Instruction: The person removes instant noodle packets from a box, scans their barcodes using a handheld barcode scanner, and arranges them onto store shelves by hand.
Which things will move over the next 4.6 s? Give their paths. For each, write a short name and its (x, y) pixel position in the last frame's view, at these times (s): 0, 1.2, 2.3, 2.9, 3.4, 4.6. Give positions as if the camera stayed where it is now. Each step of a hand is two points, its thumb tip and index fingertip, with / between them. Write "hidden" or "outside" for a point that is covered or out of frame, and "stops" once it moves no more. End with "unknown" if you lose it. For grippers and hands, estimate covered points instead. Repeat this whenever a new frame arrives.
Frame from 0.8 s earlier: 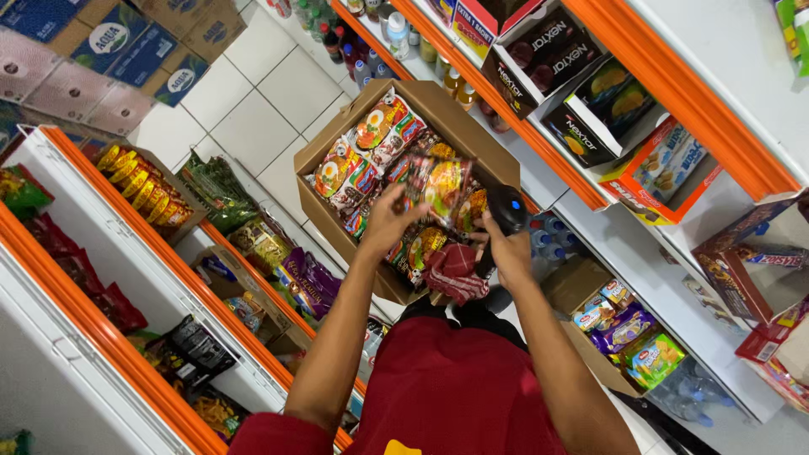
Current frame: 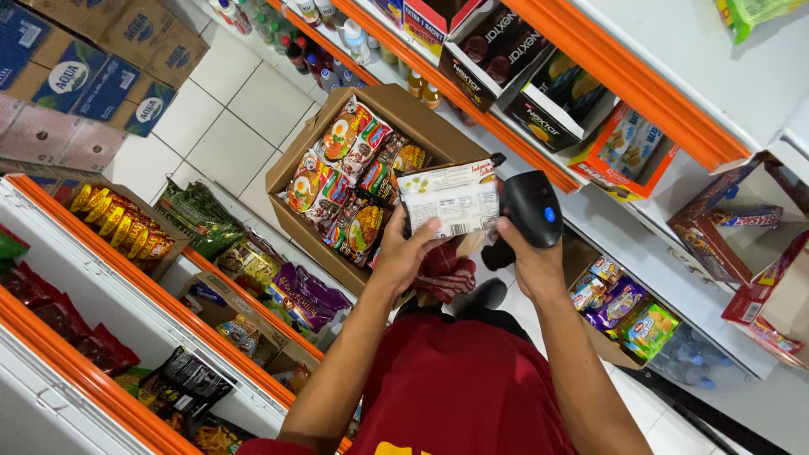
black handheld barcode scanner: (531, 212) (632, 230) (615, 252) (796, 287) outside outside
dark brown Indomie noodle packet: (449, 200) (496, 194) (528, 210) (736, 305) outside outside
left hand: (434, 222)/(428, 196) (480, 227)/(461, 184) (518, 245)/(500, 208) (713, 347)/(774, 274) outside outside
right hand: (494, 225)/(506, 207) (595, 233)/(607, 224) (572, 269)/(579, 239) (806, 334)/(741, 273) outside outside

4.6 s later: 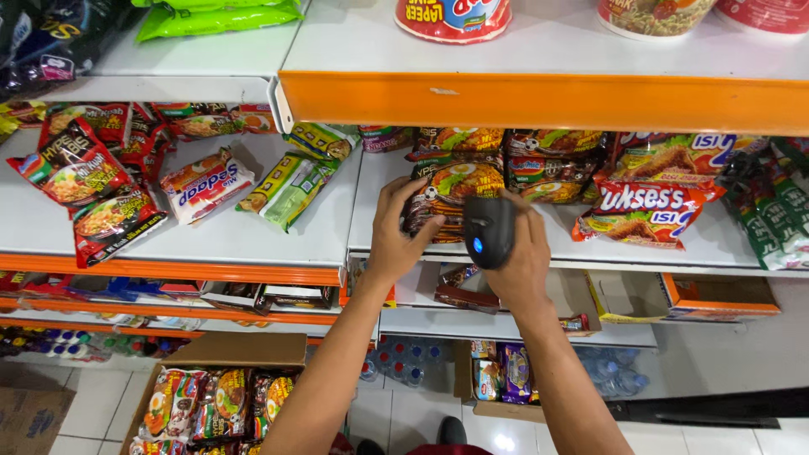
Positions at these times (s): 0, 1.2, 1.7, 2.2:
black handheld barcode scanner: (489, 231) (293, 397) (292, 390) (280, 374)
dark brown Indomie noodle packet: outside outside (222, 448) (213, 425)
left hand: (442, 218)/(423, 179) (244, 442)/(250, 446) (241, 451)/outside (191, 437)/(184, 417)
right hand: (481, 233)/(504, 200) (293, 417)/(288, 394) (288, 411)/(289, 390) (270, 400)/(271, 386)

